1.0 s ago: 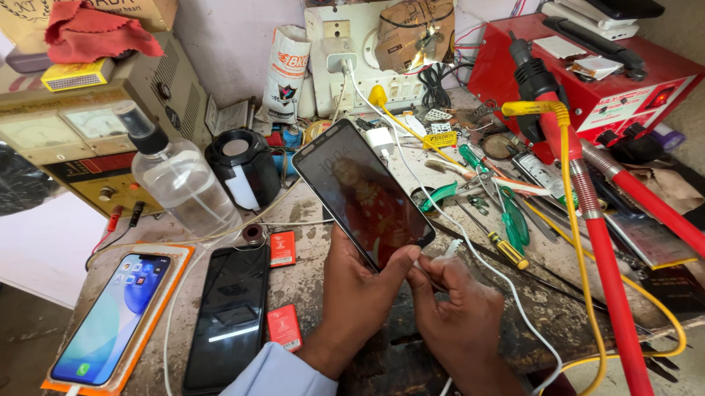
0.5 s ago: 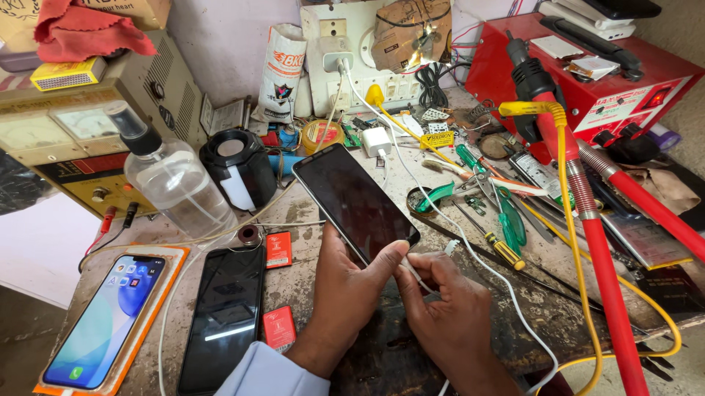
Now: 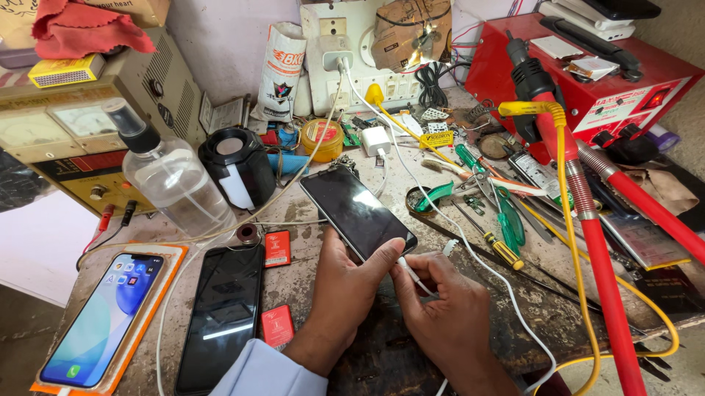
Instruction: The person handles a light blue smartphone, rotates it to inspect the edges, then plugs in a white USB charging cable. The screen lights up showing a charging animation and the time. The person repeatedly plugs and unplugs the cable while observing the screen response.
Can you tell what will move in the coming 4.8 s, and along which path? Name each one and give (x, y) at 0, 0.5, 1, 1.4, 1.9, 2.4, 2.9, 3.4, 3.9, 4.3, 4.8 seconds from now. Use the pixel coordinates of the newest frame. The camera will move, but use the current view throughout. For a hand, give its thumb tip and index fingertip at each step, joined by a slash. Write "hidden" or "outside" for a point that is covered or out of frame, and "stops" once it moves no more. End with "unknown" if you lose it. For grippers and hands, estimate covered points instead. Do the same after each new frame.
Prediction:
left hand: (397, 244)/(373, 216) (398, 243)/(374, 217) (397, 243)/(374, 219) (400, 244)/(375, 215) (399, 245)/(373, 209) (400, 246)/(372, 205) (399, 245)/(375, 217) (398, 244)/(374, 219) (400, 246)/(378, 224) (403, 247)/(380, 227) (402, 247)/(384, 229)

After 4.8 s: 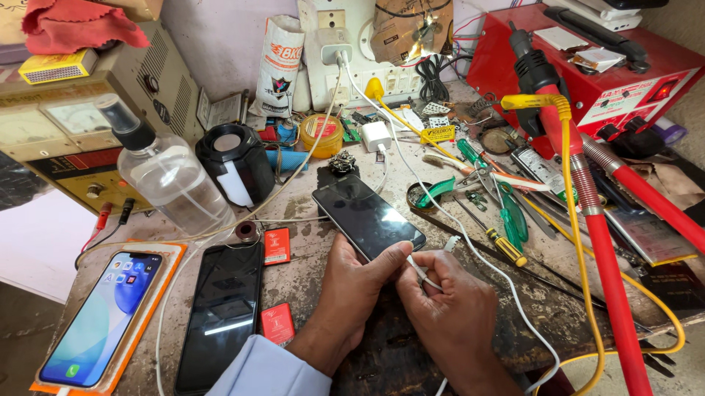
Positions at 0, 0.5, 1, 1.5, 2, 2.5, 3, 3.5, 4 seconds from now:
light blue smartphone with dark screen: (369, 220) (362, 220) (366, 224) (370, 229) (369, 231) (367, 238) stops
left hand: (407, 247)/(388, 228) (404, 245)/(381, 229) (400, 250)/(360, 224) (403, 266)/(324, 216) (402, 268)/(337, 215) (424, 259)/(389, 236) (487, 364)/(465, 314) (510, 384)/(491, 337) (504, 377)/(493, 339)
right hand: (405, 269)/(416, 260) (408, 267)/(416, 254) (423, 270)/(431, 258) (419, 270)/(425, 258) (417, 270)/(422, 261) (420, 275)/(423, 260) (414, 273)/(420, 267) stops

